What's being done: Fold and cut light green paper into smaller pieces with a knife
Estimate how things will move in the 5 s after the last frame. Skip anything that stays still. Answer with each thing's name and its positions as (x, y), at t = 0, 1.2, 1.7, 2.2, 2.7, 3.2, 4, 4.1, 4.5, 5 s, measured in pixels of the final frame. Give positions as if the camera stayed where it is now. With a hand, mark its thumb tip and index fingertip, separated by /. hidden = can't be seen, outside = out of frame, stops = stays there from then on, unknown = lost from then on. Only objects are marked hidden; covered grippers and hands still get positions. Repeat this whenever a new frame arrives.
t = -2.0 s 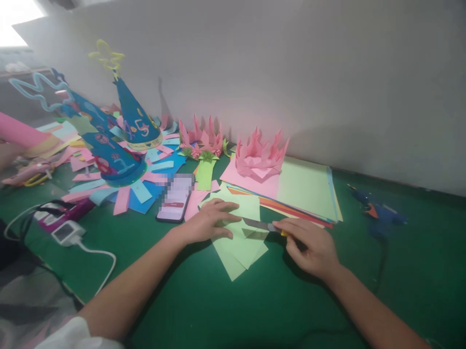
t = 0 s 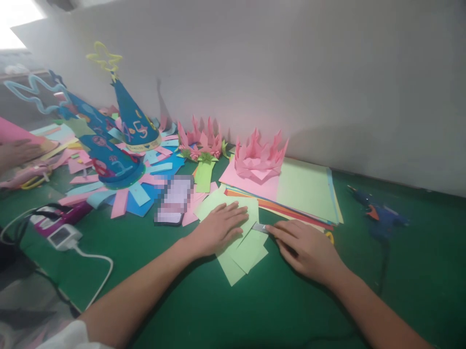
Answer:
left hand: (243, 230)/(250, 219) (245, 235)/(250, 216) (245, 236)/(249, 215) (230, 219)/(230, 201) (240, 229)/(237, 208) (240, 230)/(238, 208) (239, 230)/(238, 208) (240, 230)/(238, 208) (241, 233)/(240, 210) (243, 237)/(243, 213)

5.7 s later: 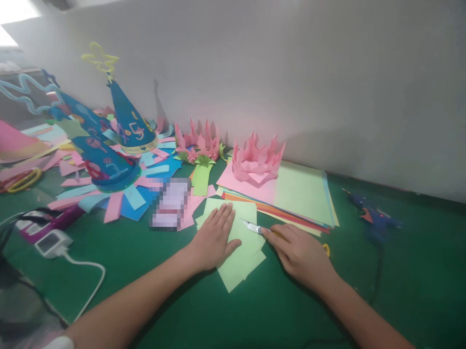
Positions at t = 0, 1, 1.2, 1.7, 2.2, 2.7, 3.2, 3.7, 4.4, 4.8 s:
yellow-handled knife: (275, 235) (260, 225) (258, 222) (255, 216) (285, 218) (327, 208) (329, 202) stops
light green paper piece: (237, 226) (237, 227) (237, 226) (238, 226) (238, 227) (238, 227) (238, 227) (237, 228) (235, 229) (235, 236)
left hand: (242, 241)/(235, 213) (241, 240)/(233, 211) (241, 240)/(233, 211) (241, 240)/(233, 211) (241, 240)/(234, 211) (241, 239)/(233, 210) (240, 238)/(230, 204) (234, 230)/(225, 199) (234, 232)/(226, 198) (238, 239)/(233, 205)
right hand: (277, 239)/(262, 230) (262, 227)/(250, 219) (258, 224)/(247, 216) (255, 221)/(245, 211) (296, 227)/(274, 211) (326, 209)/(322, 207) (290, 203)/(286, 200) (253, 238)/(247, 217) (251, 235)/(249, 214) (252, 241)/(248, 218)

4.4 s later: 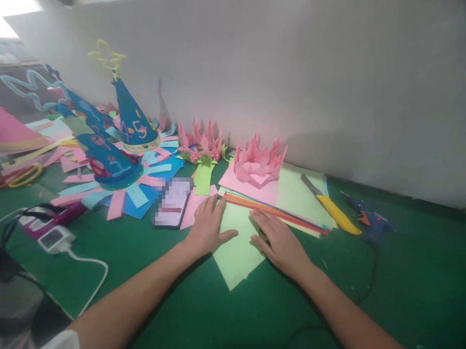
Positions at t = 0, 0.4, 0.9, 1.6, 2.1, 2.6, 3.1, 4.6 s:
light green paper piece: (237, 229) (237, 236) (239, 238) (242, 224) (238, 231) (244, 234) (248, 224) (251, 215)
left hand: (236, 231)/(228, 198) (239, 239)/(235, 205) (236, 226)/(233, 203) (227, 214)/(221, 193) (220, 219)/(227, 199) (235, 235)/(240, 222) (234, 233)/(233, 199) (241, 244)/(237, 224)
right hand: (252, 235)/(250, 214) (253, 241)/(250, 218) (245, 256)/(239, 226) (263, 229)/(271, 205) (251, 239)/(253, 214) (262, 231)/(262, 217) (272, 223)/(266, 216) (272, 233)/(260, 229)

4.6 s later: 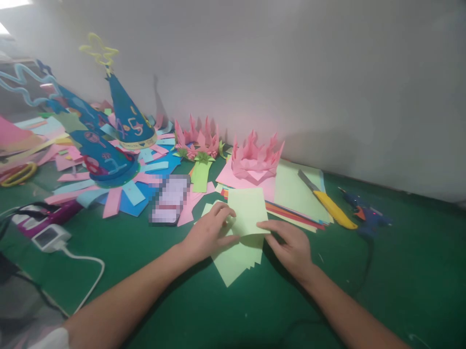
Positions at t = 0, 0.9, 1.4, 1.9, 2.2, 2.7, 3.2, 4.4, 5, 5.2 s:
light green paper piece: (248, 211) (256, 221) (251, 226) (252, 226) (250, 225) (247, 213) (255, 212) (251, 224) (261, 214) (261, 215)
left hand: (238, 240)/(234, 221) (223, 221)/(230, 207) (234, 226)/(238, 215) (226, 230)/(240, 228) (240, 232)/(248, 229) (237, 219)/(227, 215) (241, 227)/(234, 222) (240, 239)/(242, 219) (244, 222)/(238, 226) (246, 227)/(235, 231)
right hand: (268, 229)/(257, 225) (247, 245)/(241, 243) (250, 236)/(247, 240) (253, 243)/(246, 243) (255, 228)/(253, 227) (269, 218)/(279, 209) (251, 232)/(244, 228) (244, 249)/(239, 234) (252, 227)/(251, 224) (252, 227)/(253, 229)

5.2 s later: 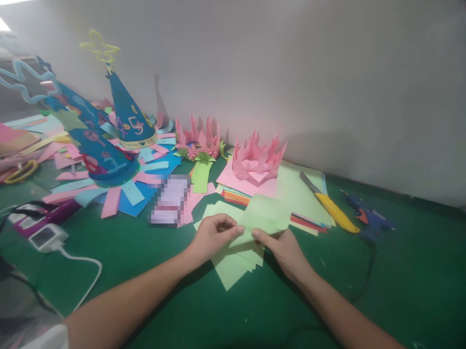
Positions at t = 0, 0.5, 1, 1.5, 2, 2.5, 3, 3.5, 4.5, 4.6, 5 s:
light green paper piece: (263, 217) (266, 219) (266, 220) (266, 220) (267, 220) (267, 220) (265, 218) (243, 212) (252, 215) (256, 211) (264, 210)
left hand: (247, 229)/(236, 233) (248, 234)/(239, 237) (248, 233)/(240, 238) (247, 234)/(241, 238) (247, 232)/(240, 240) (247, 232)/(240, 238) (244, 233)/(245, 233) (233, 221)/(236, 219) (248, 237)/(248, 219) (248, 236)/(249, 218) (248, 238)/(254, 226)
right hand: (253, 229)/(254, 232) (254, 228)/(254, 214) (254, 226)/(254, 214) (254, 226)/(253, 217) (254, 226)/(253, 220) (254, 227)/(253, 217) (253, 226)/(252, 222) (250, 241)/(240, 238) (255, 239)/(253, 248) (259, 235)/(260, 253) (247, 237)/(253, 252)

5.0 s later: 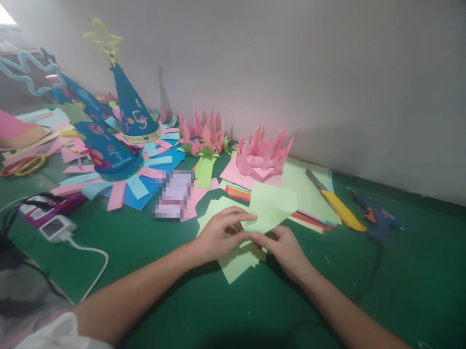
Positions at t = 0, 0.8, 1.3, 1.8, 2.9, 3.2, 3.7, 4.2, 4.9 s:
light green paper piece: (269, 207) (294, 205) (294, 207) (297, 208) (297, 218) (294, 213) (293, 205) (287, 195) (259, 208)
left hand: (252, 234)/(259, 221) (254, 235)/(247, 213) (251, 232)/(244, 215) (248, 231)/(242, 216) (250, 229)/(250, 234) (254, 231)/(249, 236) (251, 231)/(249, 234) (246, 231)/(242, 232) (252, 221)/(238, 223)
right hand: (251, 233)/(257, 248) (258, 223)/(261, 233) (261, 220)/(261, 228) (264, 219)/(264, 220) (264, 226)/(258, 226) (264, 224)/(260, 226) (264, 221)/(262, 224) (265, 217)/(264, 223) (247, 237)/(243, 234)

